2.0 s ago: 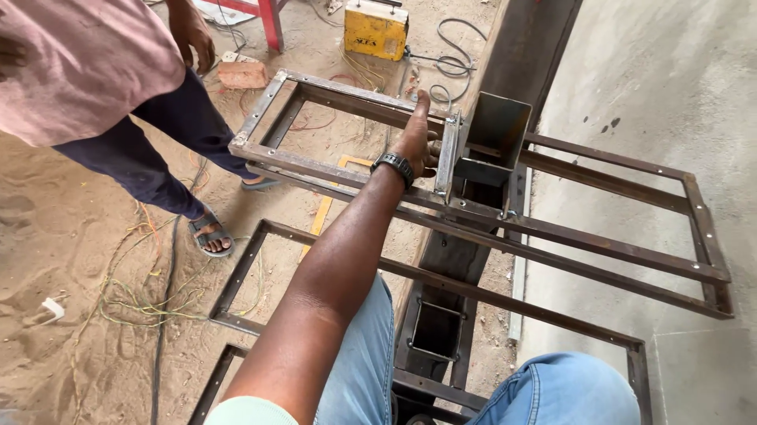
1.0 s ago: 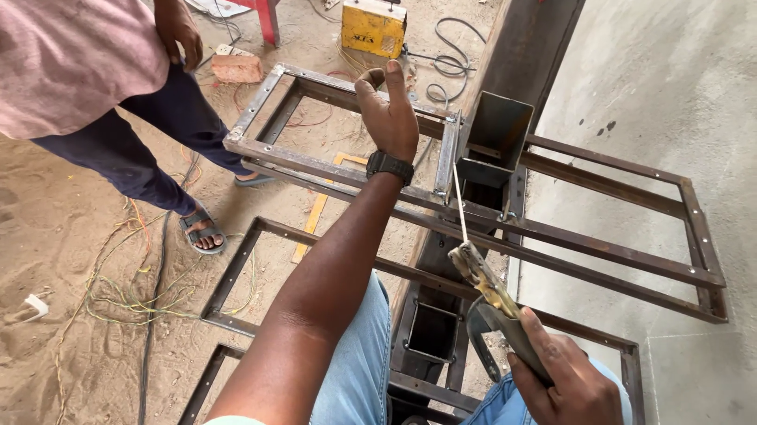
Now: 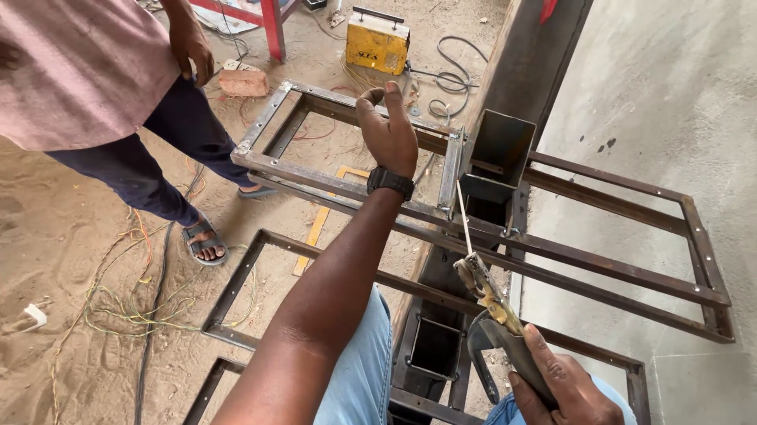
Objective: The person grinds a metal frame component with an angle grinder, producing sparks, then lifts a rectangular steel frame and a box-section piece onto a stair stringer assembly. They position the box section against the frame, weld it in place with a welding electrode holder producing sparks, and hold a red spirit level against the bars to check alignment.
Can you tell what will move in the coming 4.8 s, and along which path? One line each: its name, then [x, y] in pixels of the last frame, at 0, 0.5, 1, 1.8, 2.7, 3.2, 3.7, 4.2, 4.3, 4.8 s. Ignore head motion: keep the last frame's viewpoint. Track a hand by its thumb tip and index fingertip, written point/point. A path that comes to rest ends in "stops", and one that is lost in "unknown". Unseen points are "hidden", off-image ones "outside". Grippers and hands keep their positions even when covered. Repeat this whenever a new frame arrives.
welding electrode holder: [505, 326] [537, 328] [513, 330] [519, 328] [515, 325] [501, 344] [512, 336] [521, 349] [578, 400] outside
left hand: [390, 85]/[385, 94] [387, 84]/[382, 92] [379, 80]/[378, 91] [385, 79]/[369, 85] [379, 78]/[372, 86] [379, 78]/[374, 89] [384, 79]/[381, 89] [384, 87]/[367, 90] [383, 90]/[363, 91] [337, 94]/[336, 96]
right hand: [515, 376]/[530, 328] [561, 369]/[569, 323] [533, 380]/[543, 332] [537, 380]/[556, 330] [532, 375]/[547, 324] [528, 382]/[539, 339] [534, 383]/[543, 331] [555, 403]/[577, 355] outside/[646, 406] outside

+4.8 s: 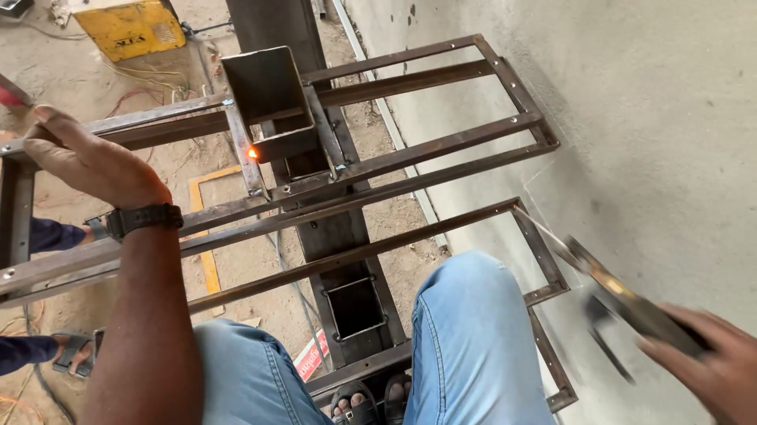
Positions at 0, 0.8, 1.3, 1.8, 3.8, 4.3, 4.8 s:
welding electrode holder: [627, 305] [500, 200] [507, 183] stops
rectangular steel frame with box section: [282, 144] [282, 144] [279, 129] [291, 114] hidden hidden outside
left hand: [43, 115]/[61, 117] [57, 95]/[63, 105] [172, 135]/[146, 124] [191, 199]/[151, 200] unknown
right hand: [636, 333]/[645, 296] [495, 219]/[513, 208] [445, 177]/[456, 123] [434, 150]/[468, 129] unknown

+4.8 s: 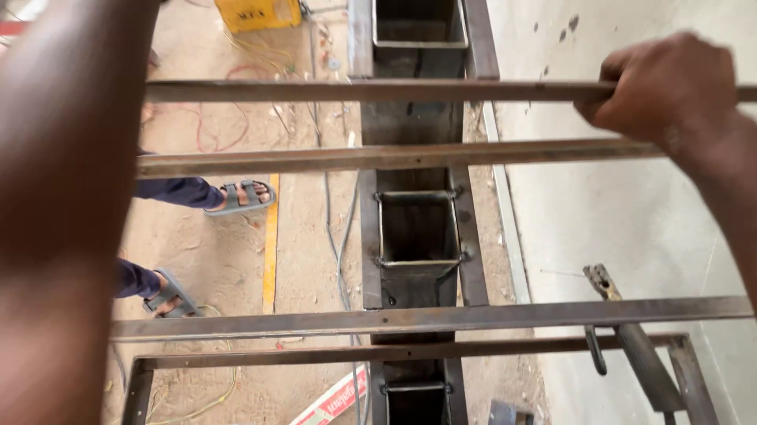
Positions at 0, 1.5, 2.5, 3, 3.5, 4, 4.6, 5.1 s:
rectangular steel frame with box section: [420, 41] outside outside outside outside outside outside outside
right hand: [585, 93]/[615, 83] [574, 57]/[621, 47] [592, 60]/[621, 57] [586, 60]/[618, 48] [574, 55]/[606, 11] [573, 61]/outside [611, 53]/[640, 52] [538, 83]/outside

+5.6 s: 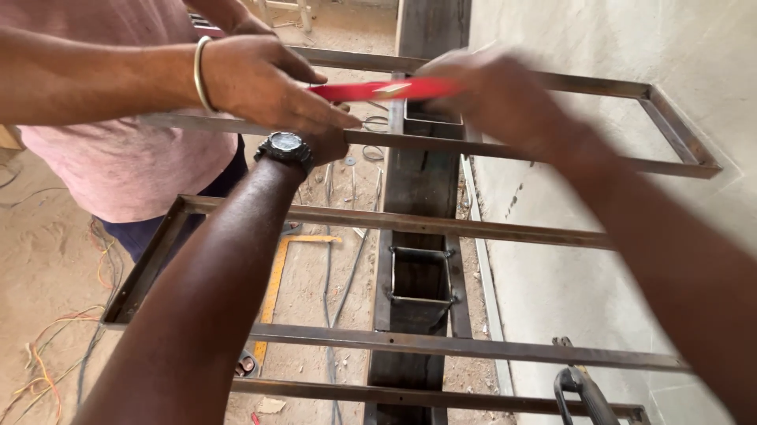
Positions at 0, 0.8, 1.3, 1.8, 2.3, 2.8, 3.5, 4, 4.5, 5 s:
rectangular steel frame with box section: [432, 109] [436, 118] [436, 119] [439, 115] [443, 113] [444, 105] [445, 107] [443, 102] stops
red spirit level: [388, 90] [460, 76] [453, 78] [444, 72] [453, 65] stops
left hand: [348, 140]/[344, 148] [347, 142]/[331, 148] [347, 144]/[329, 150] [350, 143]/[333, 147] [353, 137]/[337, 146] [353, 131]/[338, 137] [356, 133]/[333, 134] [353, 132]/[333, 126] stops
right hand: [438, 105]/[432, 74] [485, 81]/[485, 66] [479, 81]/[481, 69] [473, 76]/[476, 61] [525, 131]/[544, 100] [546, 166]/[571, 169] [547, 165]/[578, 176] [550, 155]/[584, 161] stops

